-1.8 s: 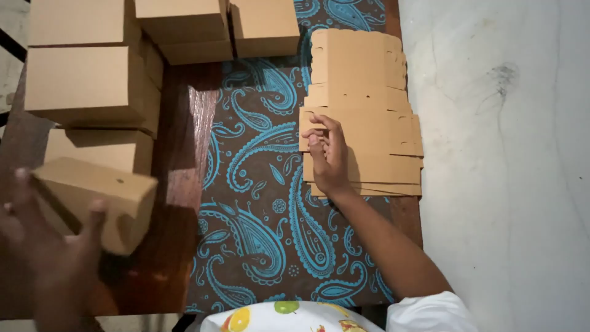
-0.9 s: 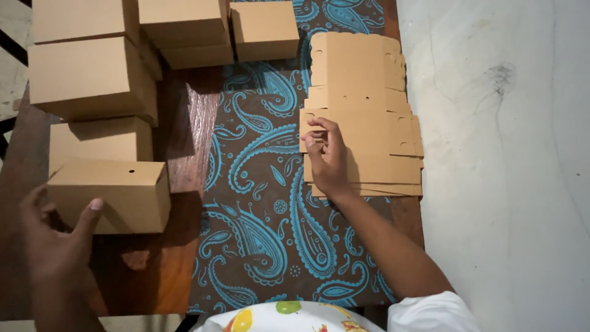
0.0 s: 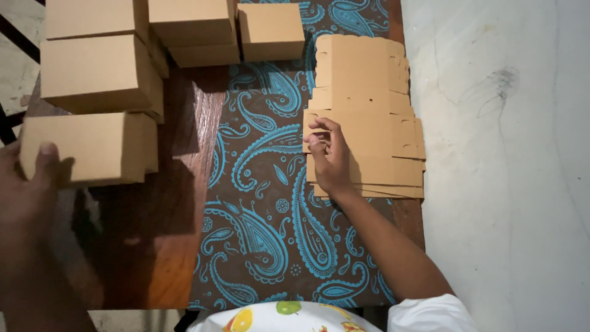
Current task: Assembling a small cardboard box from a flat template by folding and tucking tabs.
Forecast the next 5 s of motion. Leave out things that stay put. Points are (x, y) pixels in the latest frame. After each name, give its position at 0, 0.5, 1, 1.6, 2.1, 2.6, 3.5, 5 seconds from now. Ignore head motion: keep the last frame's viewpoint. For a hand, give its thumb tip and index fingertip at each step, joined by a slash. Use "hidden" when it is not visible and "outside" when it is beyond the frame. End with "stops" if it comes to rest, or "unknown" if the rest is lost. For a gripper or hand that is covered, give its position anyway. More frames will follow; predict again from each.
assembled brown cardboard box: (83, 149) (118, 143) stops
left hand: (46, 148)/(23, 141) (27, 133)/(33, 113) (13, 37)/(56, 29) (47, 23)/(68, 3) outside/(29, 118) (104, 182)/(95, 158) (161, 224)/(170, 201) (315, 150)/(320, 142)
right hand: (313, 139)/(316, 123) (312, 138)/(314, 123) (312, 140)/(314, 121) (310, 142)/(313, 124) (308, 140)/(310, 123) (309, 140)/(311, 122) (312, 155)/(316, 130) (367, 150)/(366, 150)

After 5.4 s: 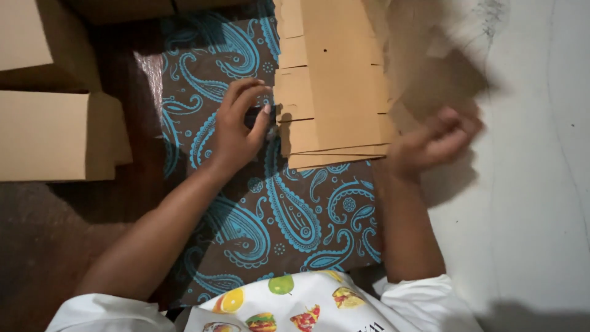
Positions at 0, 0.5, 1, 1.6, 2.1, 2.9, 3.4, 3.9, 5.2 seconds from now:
flat cardboard box template: (429, 51) (247, 54) (255, 97) (261, 122) (254, 136) (248, 136) (251, 135) (248, 134) (244, 137)
left hand: (267, 104)/(272, 89) (168, 70)/(209, 63) (205, 105)/(217, 98) (219, 84)/(198, 48) (254, 110)/(245, 82) (260, 108)/(236, 48) (254, 112)/(220, 67) (270, 146)/(261, 115) (238, 126)/(231, 110)
right hand: (451, 111)/(450, 106) (354, 130)/(355, 117) (349, 141)/(335, 122) (323, 125)/(324, 93) (307, 125)/(305, 110) (246, 67)/(235, 58) (261, 91)/(259, 65) (262, 63)/(253, 44) (268, 139)/(260, 126)

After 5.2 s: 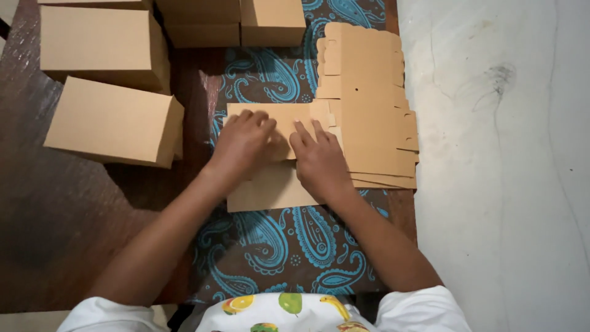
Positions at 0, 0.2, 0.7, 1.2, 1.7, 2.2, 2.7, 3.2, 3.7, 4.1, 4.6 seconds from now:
flat cardboard box template: (281, 152) (282, 153) (283, 154) (280, 151) (283, 151) (279, 126) (280, 119) (274, 89) (276, 85) (277, 90) (275, 89)
left hand: (277, 142)/(274, 128) (276, 144)/(271, 117) (282, 146)/(271, 110) (275, 143)/(251, 104) (274, 140)/(269, 131) (259, 123)/(261, 110) (243, 109)/(252, 95) (211, 86)/(227, 82) (262, 122)/(261, 106) (272, 135)/(268, 129) (270, 135)/(266, 125)
right hand: (300, 157)/(296, 145) (298, 159)/(292, 138) (288, 135)/(278, 108) (293, 142)/(300, 106) (301, 141)/(293, 106) (298, 205)/(274, 159) (295, 180)/(289, 168) (310, 103)/(310, 82) (282, 114)/(290, 65) (277, 129)/(280, 106) (281, 104)/(281, 80)

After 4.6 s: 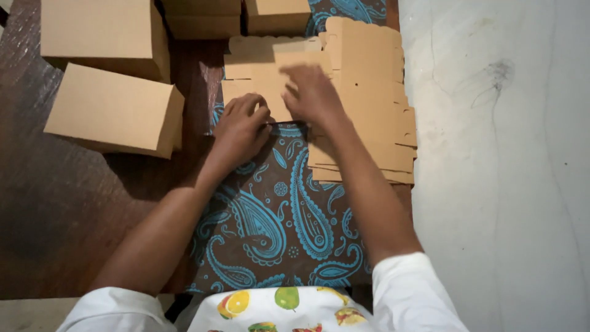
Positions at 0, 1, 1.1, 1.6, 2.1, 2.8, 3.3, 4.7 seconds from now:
flat cardboard box template: (274, 83) (280, 89) (284, 97) (286, 102) (278, 109) (283, 119) (286, 135) (282, 132)
left hand: (269, 129)/(265, 119) (276, 125)/(281, 118) (282, 134)/(287, 128) (271, 157)/(271, 153) (260, 160)/(259, 137) (261, 179)/(268, 172) (268, 188)/(273, 187) (284, 109)/(249, 42)
right hand: (280, 98)/(280, 74) (293, 127)/(289, 117) (291, 136)/(286, 120) (309, 152)/(303, 141) (313, 166)/(310, 141) (317, 211)/(317, 206) (311, 225)/(311, 220) (316, 90)/(315, 59)

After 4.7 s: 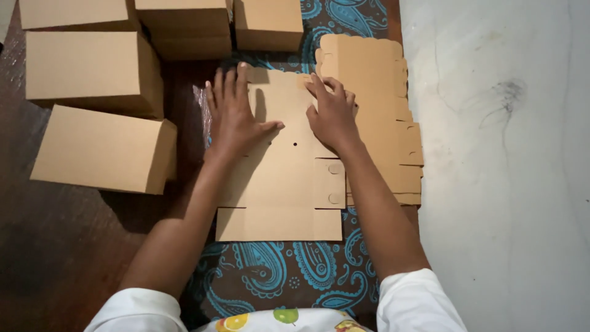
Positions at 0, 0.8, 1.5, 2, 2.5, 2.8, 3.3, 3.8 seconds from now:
left hand: (282, 130)/(244, 65) (279, 127)/(263, 84) (252, 114)/(241, 92) (264, 132)/(265, 110) (254, 125)/(264, 117) (255, 125)/(260, 116) (250, 130)/(260, 108) (263, 148)/(257, 129)
right hand: (315, 109)/(314, 77) (315, 109)/(314, 86) (326, 118)/(336, 90) (315, 121)/(314, 96) (314, 124)/(310, 98) (314, 124)/(312, 99) (317, 135)/(313, 102) (316, 145)/(317, 125)

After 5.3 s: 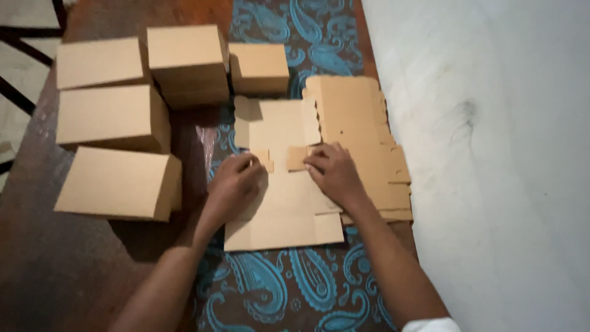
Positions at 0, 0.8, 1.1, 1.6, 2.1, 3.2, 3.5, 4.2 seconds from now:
left hand: (258, 182)/(263, 170) (255, 169)/(257, 163) (253, 169)/(257, 164) (249, 183)/(248, 162) (254, 199)/(250, 178) (268, 207)/(275, 196) (263, 193)/(271, 184) (265, 212)/(268, 182)
right hand: (306, 166)/(304, 161) (308, 161)/(304, 157) (307, 166)/(304, 156) (316, 178)/(316, 153) (325, 196)/(332, 159) (313, 194)/(306, 184) (320, 179)/(313, 173) (322, 200)/(310, 181)

